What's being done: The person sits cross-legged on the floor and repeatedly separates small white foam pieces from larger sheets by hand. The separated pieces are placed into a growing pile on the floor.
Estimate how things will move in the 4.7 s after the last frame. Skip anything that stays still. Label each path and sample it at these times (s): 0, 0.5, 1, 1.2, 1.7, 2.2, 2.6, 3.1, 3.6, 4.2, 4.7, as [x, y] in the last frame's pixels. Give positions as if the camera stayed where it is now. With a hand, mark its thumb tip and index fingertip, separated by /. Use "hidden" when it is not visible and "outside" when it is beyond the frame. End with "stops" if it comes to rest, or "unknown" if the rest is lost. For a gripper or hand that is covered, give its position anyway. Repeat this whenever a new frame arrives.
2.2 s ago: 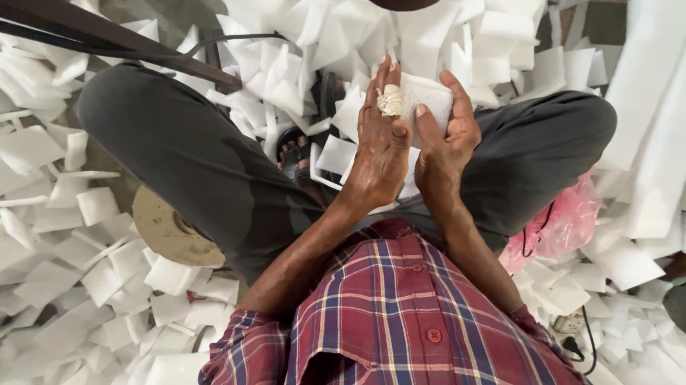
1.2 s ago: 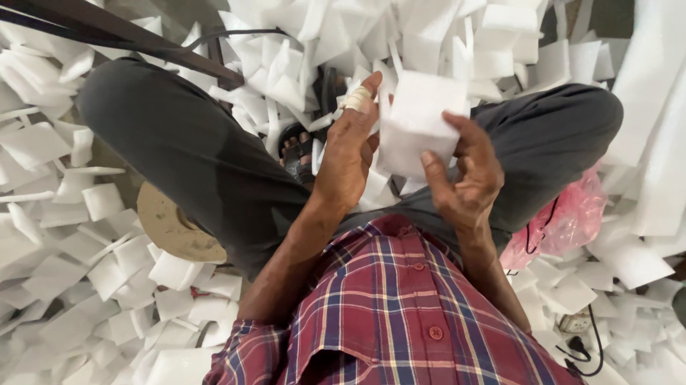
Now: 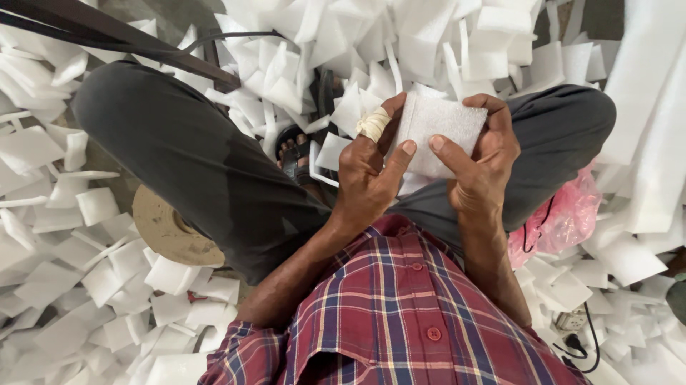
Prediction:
white foam corner piece: [437, 134] [436, 116] [429, 40] [423, 68] [412, 128] [399, 145] [397, 168] [407, 169] [419, 141] [429, 80] [407, 136]
left hand: [409, 145]/[402, 100] [381, 132]/[386, 77] [408, 63]/[394, 19] [421, 108]/[384, 39] [408, 161]/[387, 101] [394, 157]/[367, 111] [379, 139]/[384, 167] [378, 140]/[375, 121] [383, 122]/[371, 93] [395, 40]/[380, 42] [369, 121]/[376, 99]
right hand: [436, 139]/[467, 101] [438, 119]/[460, 71] [427, 14]/outside [410, 70]/[429, 29] [405, 128]/[419, 97] [452, 157]/[476, 117] [427, 167]/[418, 158] [423, 147]/[433, 114] [435, 108]/[434, 102] [462, 28]/[493, 63] [425, 96]/[413, 96]

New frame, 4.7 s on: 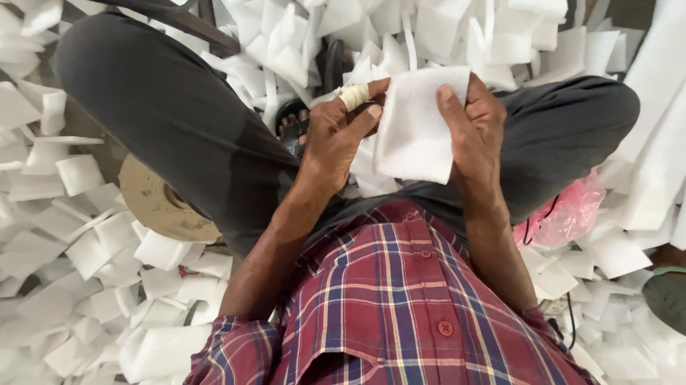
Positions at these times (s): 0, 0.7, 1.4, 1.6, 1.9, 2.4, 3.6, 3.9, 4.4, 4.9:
white foam corner piece: [420, 124] [423, 20] [474, 153] [476, 170] [482, 182] [454, 195] hidden hidden hidden hidden
white foam corner piece: hidden hidden hidden hidden hidden hidden hidden hidden [452, 5] [433, 22]
left hand: [381, 104]/[388, 81] [348, 1]/outside [414, 138]/[444, 119] [434, 163]/[447, 140] [446, 175]/[452, 156] [429, 156]/[434, 147] [384, 114]/[388, 110] [372, 111]/[375, 105] [366, 111]/[367, 103] [356, 110]/[334, 96]
right hand: [445, 81]/[431, 81] outside [531, 136]/[506, 119] [520, 153]/[505, 132] [518, 171]/[530, 142] [488, 171]/[492, 152] [566, 132]/[557, 120] [552, 51]/[547, 40] [452, 46]/[460, 31] [411, 58]/[427, 40]

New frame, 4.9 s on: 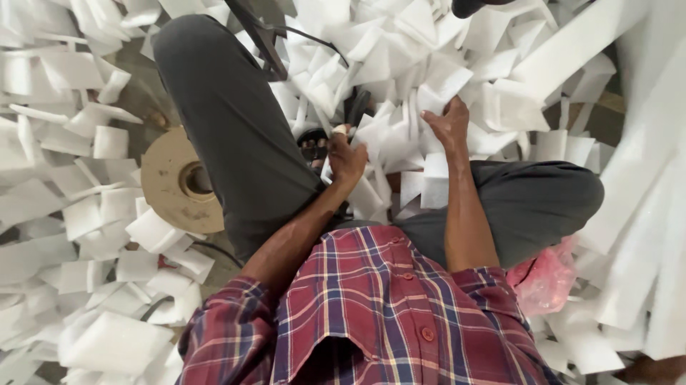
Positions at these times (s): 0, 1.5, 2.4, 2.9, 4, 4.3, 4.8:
white foam corner piece: [444, 86] [429, 144] [439, 145] [452, 143] [458, 115] [479, 79] [452, 113]
left hand: [364, 142]/[347, 125] [406, 143]/[403, 124] [416, 152]/[421, 119] [420, 154]/[426, 121] [373, 96]/[435, 79] [382, 53]/[457, 52] [431, 130]/[431, 95]
right hand: [421, 110]/[437, 99] [432, 158]/[442, 149] [445, 152]/[451, 146] [451, 152]/[448, 146] [459, 118]/[451, 109] [488, 74]/[479, 65] [439, 117]/[432, 115]

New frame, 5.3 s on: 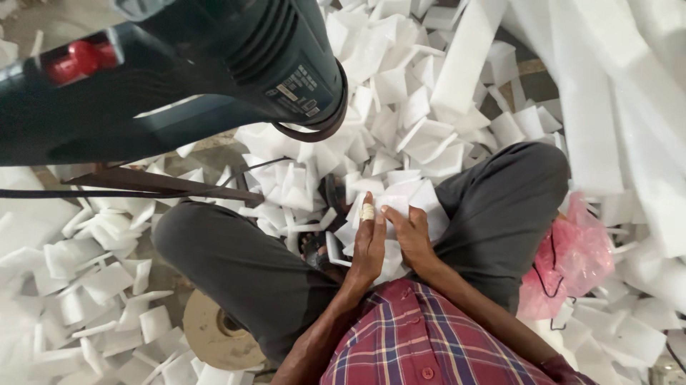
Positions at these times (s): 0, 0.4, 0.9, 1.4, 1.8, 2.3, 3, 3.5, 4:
white foam corner piece: [392, 212] [386, 210] [396, 200] [396, 198] [399, 208] [404, 215] [392, 216] [368, 174] [366, 144]
left hand: [378, 218]/[368, 197] [376, 213]/[368, 194] [354, 221]/[371, 190] [350, 205]/[362, 186] [368, 218]/[361, 186] [380, 232]/[375, 190] [340, 234]/[358, 196] [285, 207]/[329, 152] [374, 177]/[345, 137]
right hand: [386, 211]/[380, 214] [384, 209]/[379, 209] [403, 204]/[396, 204] [390, 229]/[389, 219] [402, 228]/[401, 201] [408, 205]/[413, 185] [388, 203]/[390, 186] [363, 160]/[365, 140] [350, 133]/[359, 115]

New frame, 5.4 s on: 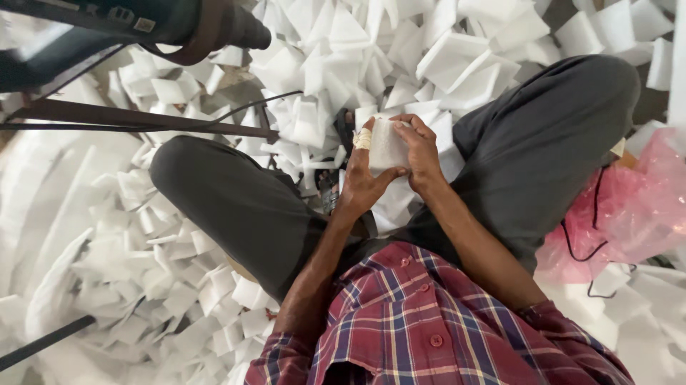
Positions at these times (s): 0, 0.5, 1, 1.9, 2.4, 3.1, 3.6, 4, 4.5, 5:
white foam corner piece: [388, 144] [391, 144] [394, 144] [364, 143] [302, 95] [378, 165] [376, 171] [419, 209] hidden hidden
left hand: [407, 173]/[371, 119] [411, 165]/[374, 116] [412, 169]/[374, 122] [365, 154]/[322, 131] [309, 152]/[289, 121] [342, 152]/[353, 144] [349, 153]/[364, 145] [328, 135]/[333, 129] [323, 138]/[331, 131] [339, 138]/[347, 136]
right hand: [398, 125]/[392, 124] [403, 114]/[392, 117] [406, 120]/[398, 122] [377, 139]/[383, 112] [335, 135]/[306, 129] [410, 168]/[408, 143] [390, 162]/[399, 117] [417, 179]/[402, 162] [408, 69]/[413, 64] [386, 144]/[392, 110]

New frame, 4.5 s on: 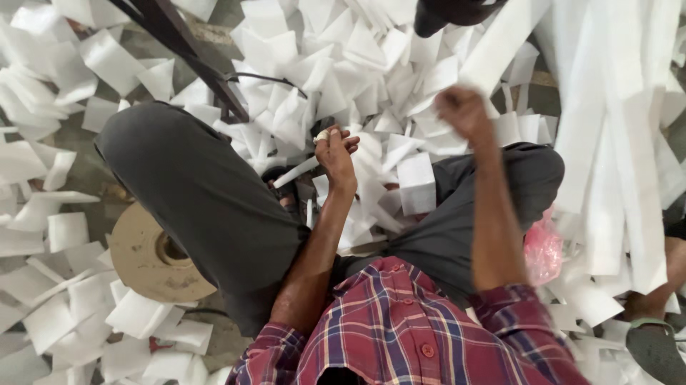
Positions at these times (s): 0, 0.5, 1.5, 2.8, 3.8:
folded white foam piece: hidden hidden [425, 120] [422, 130] [392, 133]
left hand: [332, 131]/[338, 128] [348, 137]/[352, 138] [379, 157]/[371, 143] [399, 155]/[387, 131] [365, 140]/[355, 131]
right hand: [442, 100]/[442, 97] [381, 157]/[391, 128] [434, 115]/[438, 114] [436, 142]/[451, 112] [404, 143]/[423, 131]

